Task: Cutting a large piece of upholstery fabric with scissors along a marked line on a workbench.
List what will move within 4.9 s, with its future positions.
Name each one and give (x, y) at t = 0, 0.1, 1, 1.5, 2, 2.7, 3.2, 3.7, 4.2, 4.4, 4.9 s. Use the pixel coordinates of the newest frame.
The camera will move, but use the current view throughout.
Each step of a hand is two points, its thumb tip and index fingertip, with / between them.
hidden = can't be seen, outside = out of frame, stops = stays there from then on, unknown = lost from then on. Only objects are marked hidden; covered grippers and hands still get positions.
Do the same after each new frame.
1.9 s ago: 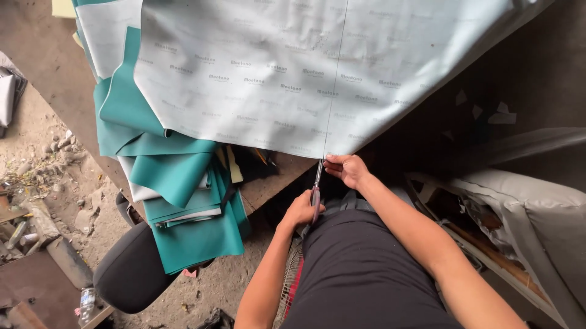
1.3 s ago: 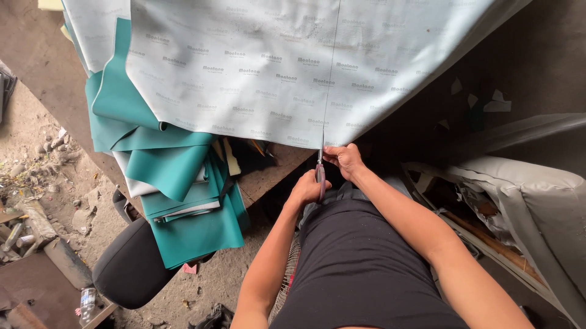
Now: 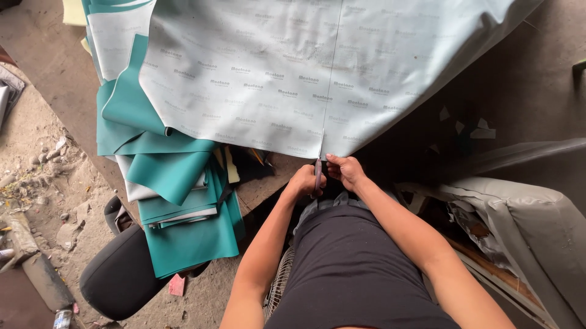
large pale blue-grey upholstery fabric: (320, 62) (321, 61) (320, 56) (325, 53) (326, 50) (323, 41) (335, 14) (343, 8) (342, 26) stops
scissors with maroon handles: (319, 161) (318, 161) (320, 144) (322, 128) (325, 117) (324, 109) (323, 103) (324, 103) (327, 98) (328, 89) (330, 74)
left hand: (326, 186)/(324, 188) (326, 186)/(324, 188) (331, 163)/(323, 167) (333, 148)/(324, 152) (334, 135)/(325, 139) (332, 128)/(327, 131) (337, 122)/(326, 128) (334, 122)/(330, 128) (337, 113)/(336, 118) (336, 107)/(335, 110) (336, 92)/(336, 93)
right hand: (324, 154)/(329, 161) (324, 154)/(329, 162) (323, 162)/(329, 169) (326, 163)/(332, 169) (329, 163)/(335, 170) (334, 167)/(339, 176) (320, 151)/(327, 156) (313, 136)/(329, 148) (311, 140)/(328, 152) (310, 143)/(328, 154) (310, 147)/(329, 157)

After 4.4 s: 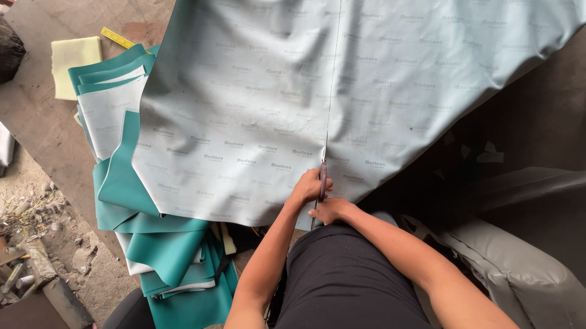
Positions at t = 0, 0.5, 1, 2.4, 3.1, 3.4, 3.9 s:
large pale blue-grey upholstery fabric: (334, 99) (336, 93) (335, 88) (347, 55) (349, 34) (351, 24) (354, 18)
scissors with maroon handles: (323, 165) (324, 152) (326, 138) (333, 98) (334, 66) (335, 50) (337, 38)
left hand: (331, 188)/(331, 184) (330, 174)/(331, 170) (334, 160)/(334, 156) (339, 120)/(339, 118) (337, 90)/(338, 91) (339, 77)/(338, 79) (342, 61)/(339, 60)
right hand: (307, 213)/(326, 221) (307, 214)/(327, 224) (307, 212)/(327, 221) (313, 186)/(324, 199) stops

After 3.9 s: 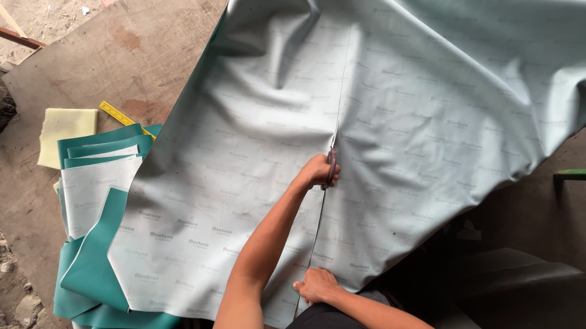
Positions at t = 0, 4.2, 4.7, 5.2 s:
large pale blue-grey upholstery fabric: (348, 133) hidden (369, 137) (368, 154)
scissors with maroon handles: (331, 152) (211, 208) (156, 263) (208, 246)
left hand: (334, 172)/(332, 172) (230, 216)/(215, 209) (171, 271)/(153, 282) (217, 261)/(199, 252)

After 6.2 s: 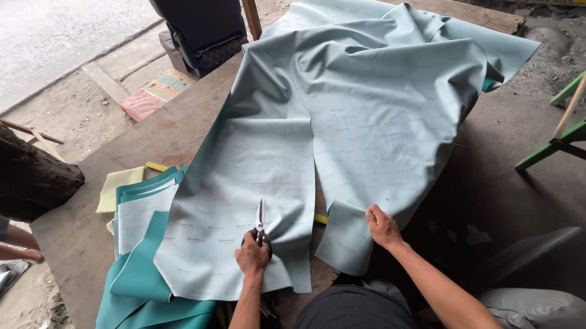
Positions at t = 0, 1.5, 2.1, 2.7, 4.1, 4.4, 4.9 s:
large pale blue-grey upholstery fabric: (341, 133) (325, 155) (357, 120) (350, 128) (316, 167) (300, 160) (300, 160)
scissors with maroon handles: (260, 228) hidden (301, 249) (285, 259) (255, 234) (257, 211) (252, 202)
right hand: (369, 213)/(370, 219) (330, 257)/(330, 253) (409, 171)/(405, 187) (428, 194)/(424, 204) (379, 185)/(389, 178) (342, 165)/(355, 159) (344, 165)/(356, 158)

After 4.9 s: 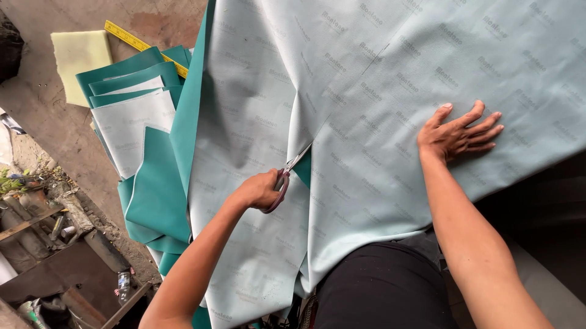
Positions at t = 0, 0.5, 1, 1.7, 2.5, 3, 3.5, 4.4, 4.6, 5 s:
scissors with maroon handles: (287, 170) (301, 157) (302, 155) (309, 147) (313, 144) (315, 140) (317, 137) (328, 125) (335, 121) (341, 114)
left hand: (289, 177)/(272, 190) (303, 165)/(283, 173) (305, 162)/(284, 174) (307, 160)/(291, 168) (314, 149)/(296, 164) (308, 168)/(303, 166) (312, 165)/(306, 167) (320, 154)/(315, 157) (329, 150)/(325, 153) (332, 144)/(329, 144)

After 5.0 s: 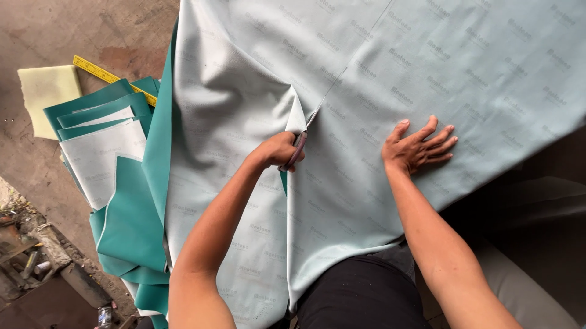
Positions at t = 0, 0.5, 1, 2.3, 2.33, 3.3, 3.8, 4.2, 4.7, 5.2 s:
scissors with maroon handles: (304, 133) (304, 128) (307, 124) (312, 119) (313, 115) (335, 86) (345, 68) (355, 54) (375, 18) outside
left hand: (298, 162)/(296, 162) (297, 157)/(295, 159) (300, 154)/(299, 154) (308, 146)/(301, 144) (309, 145)/(302, 142) (328, 118)/(324, 116) (340, 102)/(335, 104) (345, 87)/(340, 90) (378, 29)/(352, 43) (399, 8)/(373, 29)
right hand: (406, 123)/(433, 119) (406, 122)/(432, 117) (408, 122)/(433, 118) (311, 187)/(308, 159) stops

